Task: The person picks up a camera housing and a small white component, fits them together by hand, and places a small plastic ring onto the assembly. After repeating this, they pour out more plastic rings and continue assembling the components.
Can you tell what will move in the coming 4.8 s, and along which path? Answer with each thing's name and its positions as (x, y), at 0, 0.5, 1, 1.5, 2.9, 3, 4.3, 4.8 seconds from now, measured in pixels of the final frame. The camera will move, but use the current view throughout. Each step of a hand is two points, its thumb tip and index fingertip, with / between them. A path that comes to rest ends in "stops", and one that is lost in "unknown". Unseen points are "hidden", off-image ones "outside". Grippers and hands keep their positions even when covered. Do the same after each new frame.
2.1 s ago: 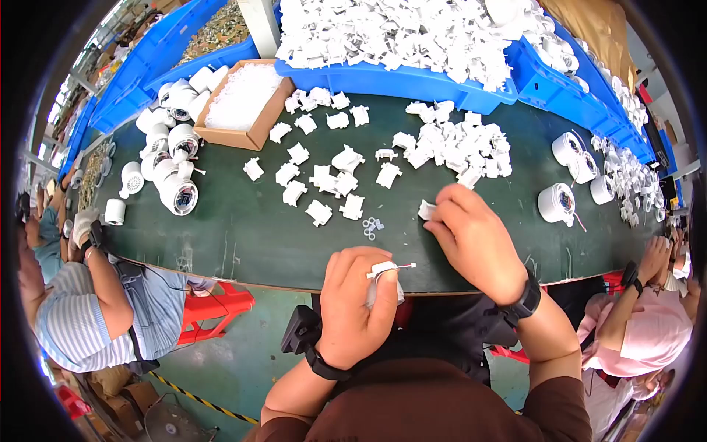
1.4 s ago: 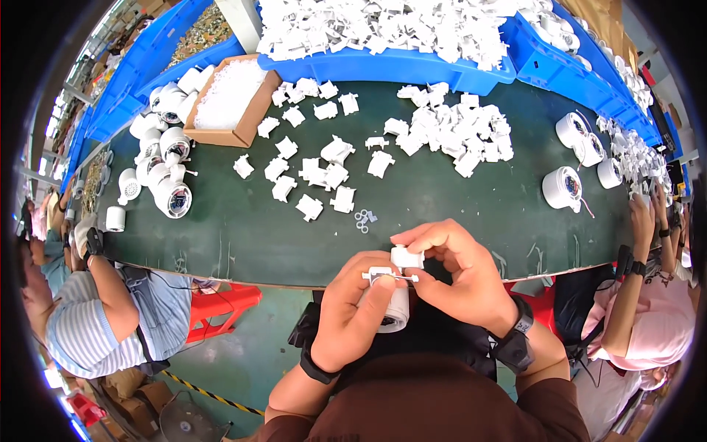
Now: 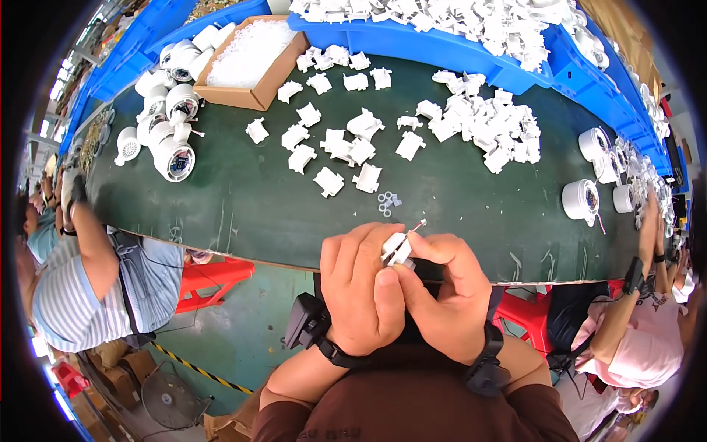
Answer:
white cylindrical camera housing: (389, 276) (362, 278) (355, 291) (358, 292) (407, 271) (404, 271) (400, 280) (292, 242)
small white plastic cover: (401, 252) (364, 255) (350, 246) (355, 246) (416, 254) (413, 253) (416, 259) hidden
left hand: (397, 269)/(395, 226) (380, 261)/(376, 235) (346, 260)/(369, 240) (343, 250)/(363, 229) (410, 263)/(413, 243) (405, 262)/(410, 244) (408, 266)/(411, 254) (292, 243)/(286, 225)
right hand: (393, 274)/(410, 245) (393, 275)/(379, 250) (379, 262)/(378, 251) (383, 259)/(379, 253) (476, 227)/(471, 214) (473, 232)/(470, 219) (430, 256)/(425, 246) (485, 238)/(497, 222)

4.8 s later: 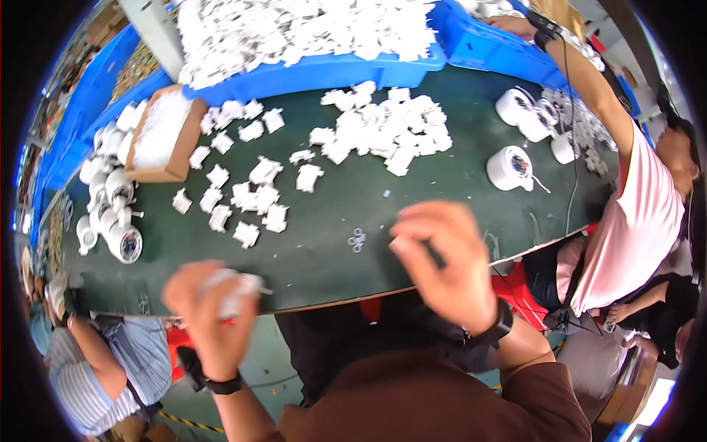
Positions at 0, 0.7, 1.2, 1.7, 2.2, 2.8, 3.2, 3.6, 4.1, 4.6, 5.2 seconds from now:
white cylindrical camera housing: (230, 294) (132, 226) stops
white cylindrical camera housing: (509, 168) (364, 305) (325, 303) (334, 301) (324, 303) (333, 308) (343, 313) (314, 303) (326, 298) (308, 295) (325, 299)
small white plastic cover: (399, 161) (399, 161) (399, 161) (399, 161) (399, 161) (391, 214) (354, 266) (327, 287) (315, 283) (298, 278) (328, 283)
left hand: (237, 293)/(225, 279) (382, 322)/(348, 250) (342, 306)/(328, 270) (325, 291)/(326, 273) (325, 288)/(322, 278) (331, 290)/(331, 278) (348, 299)/(348, 285) (306, 285)/(307, 263) (322, 304)/(313, 265) (307, 286)/(299, 266) (331, 289)/(317, 270)
right hand: (405, 243)/(409, 225) (383, 310)/(364, 288) (351, 300)/(338, 284) (345, 286)/(344, 279) (393, 226)/(377, 212) (397, 230)/(389, 201) (370, 274)/(347, 248) (341, 302)/(321, 266) (330, 301)/(319, 272) (340, 219)/(336, 215) (353, 236)/(348, 227)

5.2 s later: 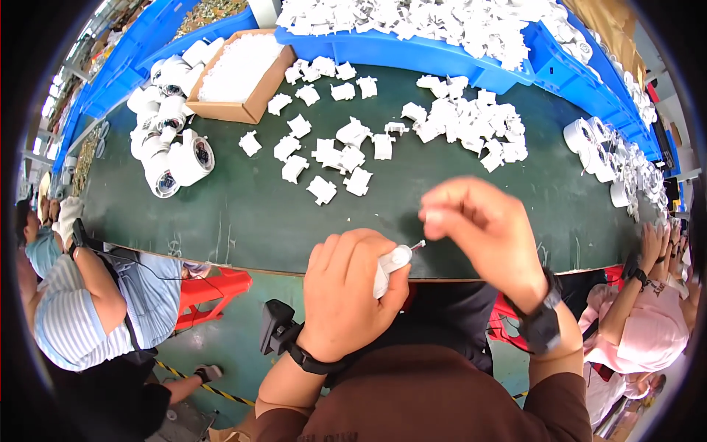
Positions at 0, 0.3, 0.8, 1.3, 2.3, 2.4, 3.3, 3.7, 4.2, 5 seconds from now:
white cylindrical camera housing: (386, 274) (382, 279) (379, 283) (372, 284) (182, 187) stops
white cylindrical camera housing: hidden hidden hidden hidden (553, 142) (553, 142) (471, 257) (374, 279) (373, 280) (386, 281)
small white plastic cover: (398, 257) (393, 263) (383, 267) (381, 259) hidden hidden hidden hidden hidden hidden
small translucent plastic ring: (422, 215) (398, 261) (389, 260) (386, 260) hidden hidden hidden hidden hidden hidden
left hand: (394, 265)/(391, 242) (390, 268)/(389, 251) (392, 272)/(385, 258) (388, 269)/(382, 261) (178, 186)/(155, 175) (179, 196)/(154, 185) (444, 332)/(431, 250) (384, 297)/(368, 240) (376, 294)/(379, 254) (394, 269)/(393, 253)
right hand: (432, 216)/(428, 206) (414, 264)/(402, 256) (399, 268)/(393, 261) (400, 257)/(390, 248) (573, 136)/(578, 122) (569, 141)/(575, 125) (488, 276)/(488, 246) (432, 288)/(435, 224) (408, 255)/(398, 252) (408, 265)/(407, 260)

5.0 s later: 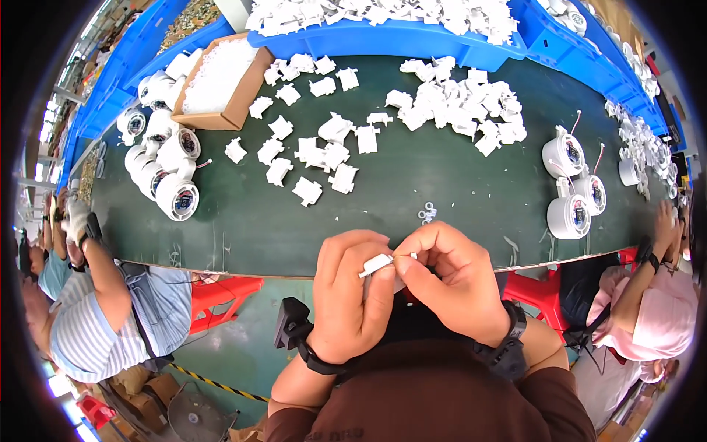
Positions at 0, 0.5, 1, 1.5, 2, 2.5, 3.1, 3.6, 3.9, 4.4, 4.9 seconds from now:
white cylindrical camera housing: (381, 278) (373, 284) (375, 283) (386, 290) (356, 269) (364, 256) (360, 281) (350, 270) (361, 269) (380, 269) (373, 274)
small white plastic cover: (487, 144) (484, 146) (484, 176) (408, 257) (391, 267) (373, 250) (361, 261) (366, 252) (381, 247) (388, 252) (387, 252)
small translucent plastic ring: hidden hidden hidden hidden hidden hidden hidden (422, 206) (424, 210) (395, 250) (391, 249)
left hand: (386, 268)/(385, 251) (376, 268)/(375, 259) (379, 267)/(379, 259) (387, 270)/(395, 266) (361, 250)/(362, 233) (364, 261)/(366, 220) (376, 266)/(368, 237) (377, 258)/(361, 233) (380, 258)/(373, 236) (389, 257)/(387, 232) (387, 257)/(376, 246)
right hand: (401, 263)/(399, 258) (485, 163)/(485, 145) (488, 185)/(489, 168) (425, 262)/(406, 238) (399, 278)/(379, 236) (381, 268)/(369, 221) (387, 280)/(374, 240) (442, 222)/(428, 206) (445, 223)/(432, 211) (409, 255)/(396, 242) (401, 245)/(391, 234)

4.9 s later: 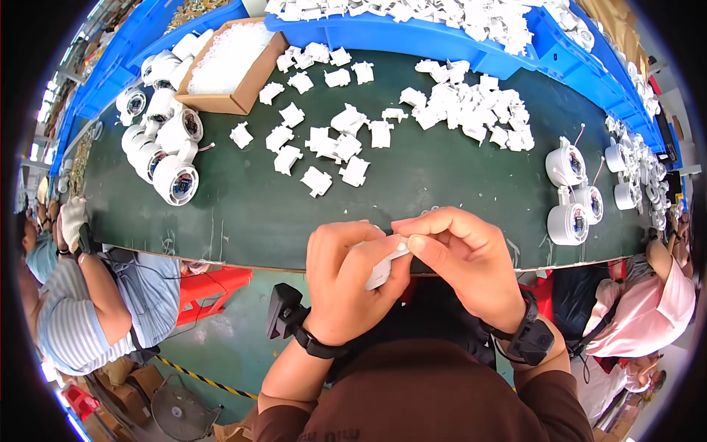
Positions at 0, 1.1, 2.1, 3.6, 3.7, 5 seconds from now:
white cylindrical camera housing: (380, 270) (188, 173) stops
white cylindrical camera housing: (568, 223) (521, 244) (391, 253) (403, 280) (403, 280) (387, 273)
small white plastic cover: (380, 134) (380, 134) (380, 134) (414, 228) (412, 229) (381, 257)
left hand: (394, 254)/(387, 242) (371, 266)/(361, 208) (387, 247)/(390, 227) (408, 260)/(414, 247) (408, 261)/(414, 248) (394, 268)/(385, 234)
right hand: (413, 241)/(404, 230) (494, 274)/(535, 226) (413, 243)/(409, 234) (424, 243)/(413, 205) (424, 243)/(412, 205) (401, 270)/(398, 239)

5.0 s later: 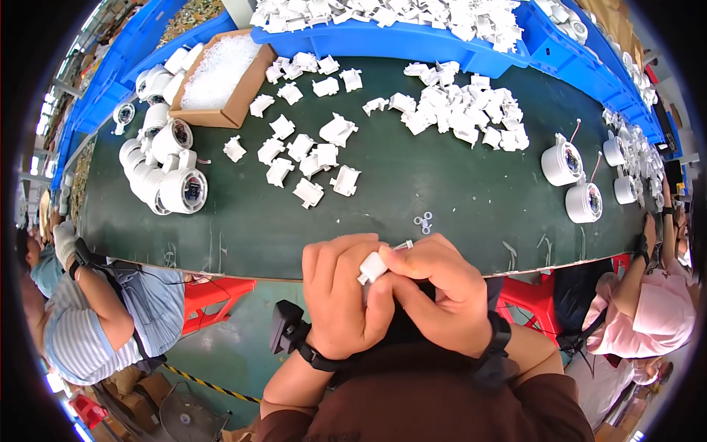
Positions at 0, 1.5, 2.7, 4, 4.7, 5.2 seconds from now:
white cylindrical camera housing: (378, 283) (385, 281) (207, 201) stops
white cylindrical camera housing: (562, 164) (562, 164) (518, 193) (387, 281) (375, 281) hidden
small white plastic cover: (373, 266) (393, 265) hidden hidden hidden hidden
bunch of small white plastic covers: (466, 109) (466, 109) (466, 109) (466, 109) (467, 110) (478, 151)
left hand: (386, 276)/(378, 243) (394, 270)/(391, 254) (337, 261)/(325, 218) (387, 264)/(387, 256) (372, 259)/(375, 256) unknown
right hand: (394, 278)/(389, 248) (406, 258)/(399, 245) (504, 222)/(538, 172) (431, 244)/(422, 234) (467, 149)/(465, 119) (467, 185)/(457, 143)

